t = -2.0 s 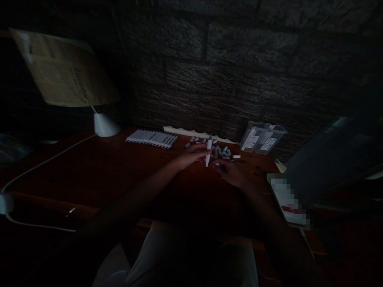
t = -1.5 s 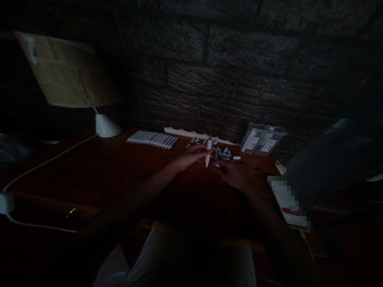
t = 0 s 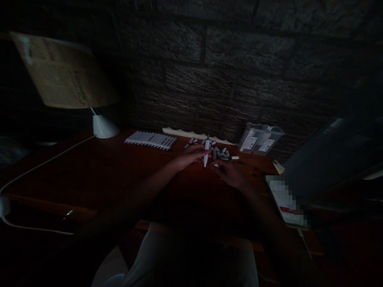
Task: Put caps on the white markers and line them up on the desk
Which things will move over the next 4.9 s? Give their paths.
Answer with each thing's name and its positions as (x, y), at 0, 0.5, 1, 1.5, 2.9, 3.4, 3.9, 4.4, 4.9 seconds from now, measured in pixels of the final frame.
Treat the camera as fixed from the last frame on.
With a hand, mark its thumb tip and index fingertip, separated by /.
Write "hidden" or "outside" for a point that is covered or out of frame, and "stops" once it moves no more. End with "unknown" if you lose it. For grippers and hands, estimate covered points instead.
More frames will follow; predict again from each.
white marker: (206, 152) (207, 152) (207, 155) (208, 156) (208, 159) (208, 160) stops
left hand: (211, 152)/(211, 151) (211, 152)/(211, 151) (212, 156)/(211, 156) (212, 158)/(211, 158) (212, 160)/(210, 162) (211, 160)/(210, 163) (212, 161)/(210, 163) (212, 163)/(209, 166) (213, 165)/(211, 166)

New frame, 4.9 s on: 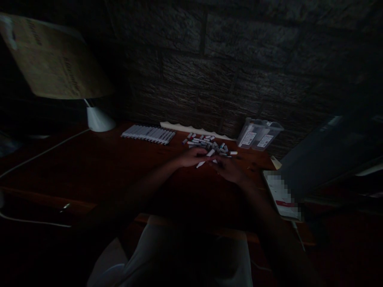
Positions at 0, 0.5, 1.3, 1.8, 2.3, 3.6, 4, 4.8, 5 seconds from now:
white marker: (207, 157) (207, 157) (207, 158) (202, 144) (199, 139) stops
left hand: (211, 159)/(209, 161) (210, 159)/(209, 161) (210, 159)/(209, 161) (205, 144)/(205, 142) (202, 138)/(202, 136) stops
right hand: (210, 163)/(208, 162) (211, 163)/(207, 162) (210, 163)/(207, 162) (215, 157)/(215, 155) (214, 158)/(212, 158) (212, 160)/(212, 160) (212, 162)/(210, 161) (211, 164)/(210, 164) (211, 164)/(210, 164)

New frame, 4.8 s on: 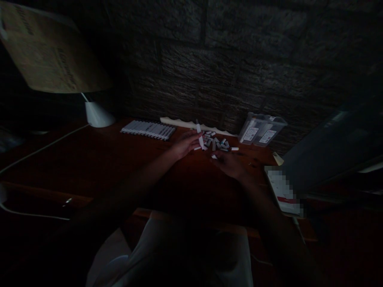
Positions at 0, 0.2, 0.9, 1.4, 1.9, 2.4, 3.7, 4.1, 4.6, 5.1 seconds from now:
white marker: (200, 136) (200, 136) (201, 137) (208, 153) (204, 140) (203, 138) (204, 139) (205, 140) (208, 142) (208, 144)
left hand: (203, 134)/(203, 133) (203, 134)/(203, 133) (204, 135)/(203, 134) (213, 156)/(215, 154) (207, 138)/(206, 137) (206, 137)/(203, 135) (207, 138)/(203, 136) (207, 140)/(205, 137) (210, 145)/(208, 141) (210, 146)/(208, 143)

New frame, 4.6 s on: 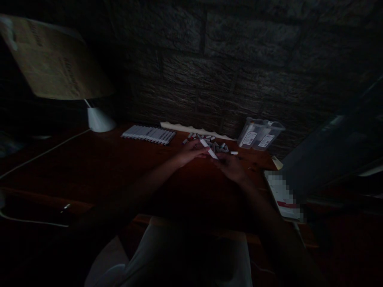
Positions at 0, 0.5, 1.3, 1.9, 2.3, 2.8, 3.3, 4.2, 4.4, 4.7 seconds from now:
white marker: (207, 147) (207, 149) (209, 152) (210, 153) stops
left hand: (210, 150)/(208, 146) (209, 150)/(207, 147) (212, 154)/(210, 153) (213, 154)/(211, 157) (214, 160)/(214, 161) (213, 159)/(213, 160) (213, 157)/(212, 159) (214, 160)/(214, 162) stops
right hand: (212, 159)/(210, 159) (212, 160)/(211, 160) (211, 164)/(211, 167) stops

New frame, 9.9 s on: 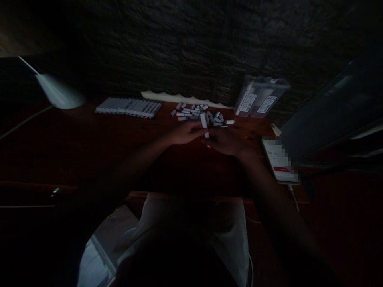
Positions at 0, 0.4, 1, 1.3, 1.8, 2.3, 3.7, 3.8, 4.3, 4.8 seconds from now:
left hand: (208, 131)/(207, 134) (207, 131)/(206, 134) (206, 132)/(206, 134) (206, 132)/(206, 135) (203, 122)/(199, 130) (204, 123)/(201, 130) (203, 119)/(200, 129) (204, 120)/(200, 129) (205, 123)/(201, 131) (206, 124)/(201, 131)

